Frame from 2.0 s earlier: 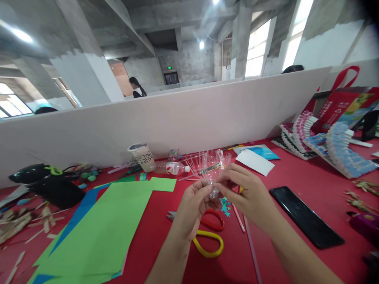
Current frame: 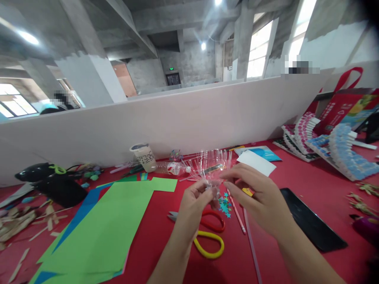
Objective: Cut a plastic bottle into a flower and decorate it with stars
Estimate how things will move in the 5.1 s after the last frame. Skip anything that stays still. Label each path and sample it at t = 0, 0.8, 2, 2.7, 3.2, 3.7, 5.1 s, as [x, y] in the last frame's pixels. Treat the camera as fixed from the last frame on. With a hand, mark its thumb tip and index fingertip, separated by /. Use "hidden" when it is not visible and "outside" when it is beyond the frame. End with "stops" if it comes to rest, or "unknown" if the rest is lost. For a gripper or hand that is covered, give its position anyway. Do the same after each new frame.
right hand: [227, 183]/[223, 187] [220, 187]/[219, 191] [225, 184]/[225, 189] [229, 180]/[220, 179] [226, 182]/[217, 179] [221, 182]/[216, 186] [222, 184]/[222, 186]

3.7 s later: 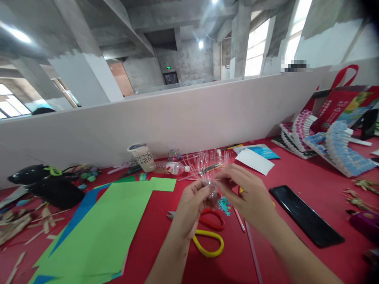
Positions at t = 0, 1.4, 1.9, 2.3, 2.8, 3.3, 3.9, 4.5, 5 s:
right hand: [219, 181]/[215, 185] [221, 183]/[221, 185] [228, 178]/[223, 180] [227, 179]/[217, 175] [226, 178]/[217, 171] [226, 177]/[217, 173] [221, 181]/[219, 184] [223, 178]/[222, 183] [219, 181]/[221, 188]

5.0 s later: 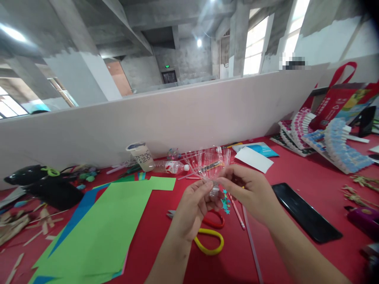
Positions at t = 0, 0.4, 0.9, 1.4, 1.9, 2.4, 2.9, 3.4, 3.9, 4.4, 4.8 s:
clear plastic bottle top cut into petal strips: [211, 171] [212, 171] [205, 178] [211, 173] stops
left hand: [213, 182]/[218, 187] [213, 183]/[217, 188] [211, 187]/[211, 178] [212, 184]/[215, 182] [215, 185]/[215, 183] [212, 183]/[211, 186] [212, 182]/[214, 185] stops
right hand: [219, 180]/[220, 187] [218, 181]/[220, 188] [232, 188]/[229, 191] [226, 181]/[218, 180] [228, 176]/[221, 173] [225, 179]/[217, 174] [220, 180]/[218, 181] [218, 180]/[219, 186] [218, 180]/[219, 185] [221, 184]/[221, 186] [219, 181]/[216, 182]

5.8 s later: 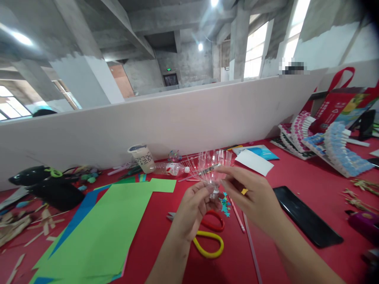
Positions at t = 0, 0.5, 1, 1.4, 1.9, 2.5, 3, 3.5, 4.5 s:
left hand: [214, 187]/[215, 189] [214, 186]/[216, 190] [214, 186]/[215, 189] [214, 187]/[215, 190] [213, 188]/[211, 180] [211, 185]/[214, 184] [214, 186]/[216, 187] [215, 186]/[214, 190] [215, 186]/[216, 186]
right hand: [225, 182]/[215, 174] [218, 185]/[217, 189] [218, 184]/[216, 189] [217, 184]/[218, 190] [223, 191]/[220, 193] [226, 183]/[215, 175] [226, 183]/[215, 173] [218, 184]/[216, 187] [216, 186]/[215, 189]

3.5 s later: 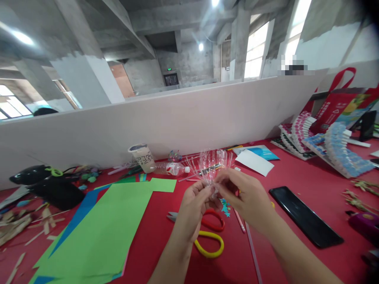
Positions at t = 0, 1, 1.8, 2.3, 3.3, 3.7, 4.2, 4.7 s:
left hand: [216, 186]/[215, 190] [216, 186]/[216, 186] [217, 183]/[217, 178] [215, 185]/[217, 182] [214, 185]/[213, 179] [214, 186]/[214, 186] stops
right hand: [219, 184]/[217, 187] [217, 186]/[216, 189] [218, 188]/[215, 194] [221, 185]/[220, 188] [225, 186]/[220, 184] [226, 183]/[219, 179] [227, 180]/[219, 172] [227, 180]/[219, 169]

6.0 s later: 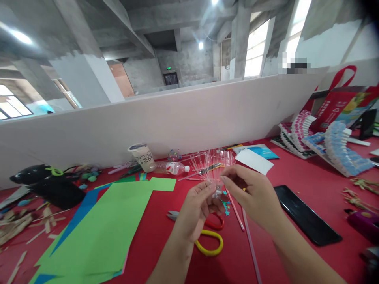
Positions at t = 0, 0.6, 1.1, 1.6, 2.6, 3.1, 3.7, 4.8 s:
right hand: [225, 179]/[223, 183] [228, 178]/[234, 176] [226, 181]/[228, 172] [229, 183]/[229, 151] [231, 179]/[225, 175] [234, 174]/[230, 155] [236, 175]/[232, 161] [224, 182]/[220, 185]

